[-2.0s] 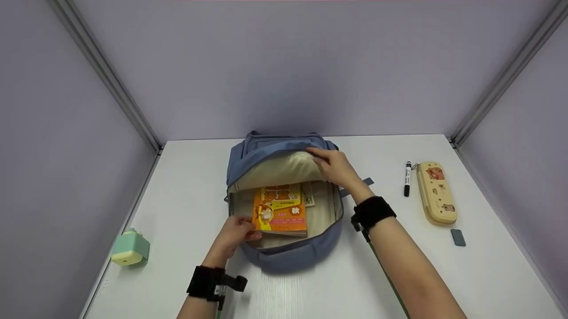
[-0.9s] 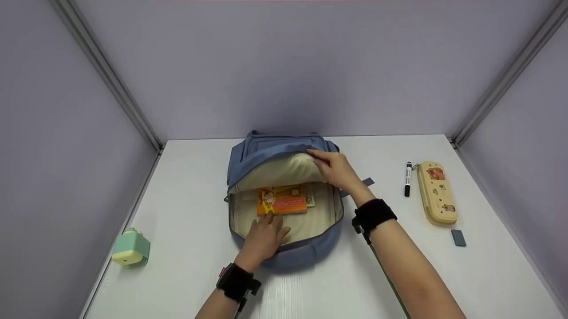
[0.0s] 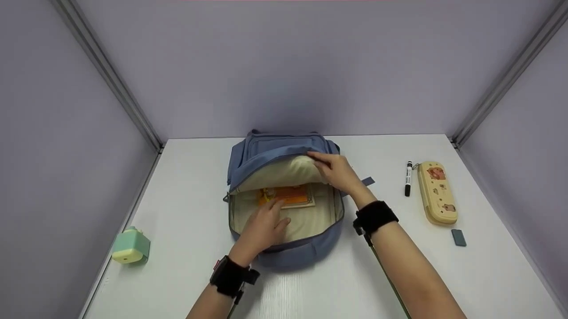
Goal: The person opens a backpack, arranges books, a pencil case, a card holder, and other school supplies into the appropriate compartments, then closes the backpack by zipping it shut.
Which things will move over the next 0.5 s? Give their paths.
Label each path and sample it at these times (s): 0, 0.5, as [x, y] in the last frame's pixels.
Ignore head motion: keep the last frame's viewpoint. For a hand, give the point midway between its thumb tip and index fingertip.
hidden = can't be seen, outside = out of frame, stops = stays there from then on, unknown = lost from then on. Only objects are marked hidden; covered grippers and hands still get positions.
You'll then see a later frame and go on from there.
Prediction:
left hand: [287, 209] [255, 173]

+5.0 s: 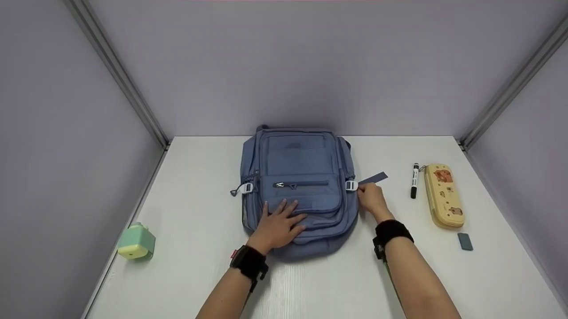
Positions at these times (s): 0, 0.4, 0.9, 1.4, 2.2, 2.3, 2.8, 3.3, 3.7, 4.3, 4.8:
right hand: [357, 192] [356, 193] [357, 204] [361, 217] [360, 221] [359, 221] [363, 222] [356, 231] [343, 243] [325, 247] [330, 245]

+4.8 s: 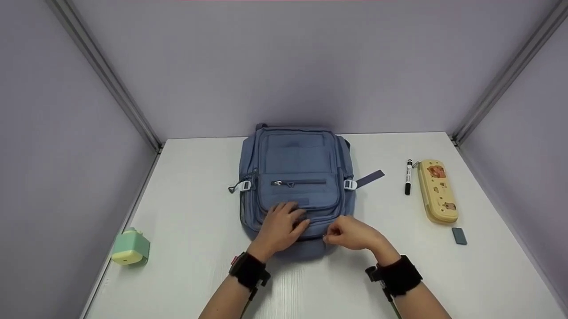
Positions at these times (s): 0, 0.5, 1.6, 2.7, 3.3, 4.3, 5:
left hand: [306, 216] [314, 243] [293, 242] [282, 241] [279, 244] [260, 241] [240, 233]
right hand: [330, 242] [329, 241] [329, 229] [300, 231] [302, 232] stops

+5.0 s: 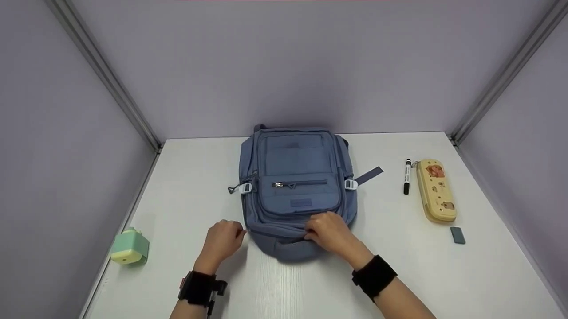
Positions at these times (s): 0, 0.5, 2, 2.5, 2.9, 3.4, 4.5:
left hand: [241, 235] [235, 226] [233, 194] [234, 189] [236, 179] [248, 177] [249, 183]
right hand: [305, 235] [304, 236] [304, 240] [305, 242] [305, 230] [318, 204] [312, 209]

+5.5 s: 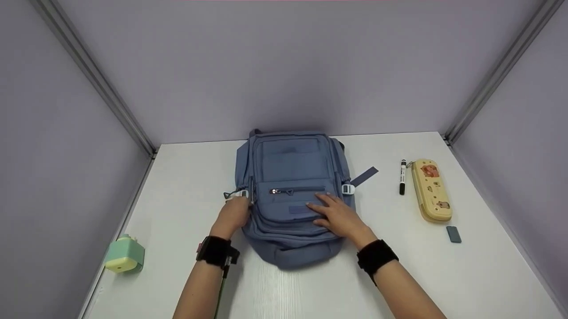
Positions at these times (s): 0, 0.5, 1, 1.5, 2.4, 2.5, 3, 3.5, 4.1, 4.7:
left hand: [246, 208] [244, 220] [245, 225] [248, 235] [283, 237] [285, 238] [288, 223] [290, 226] [280, 232] [280, 230]

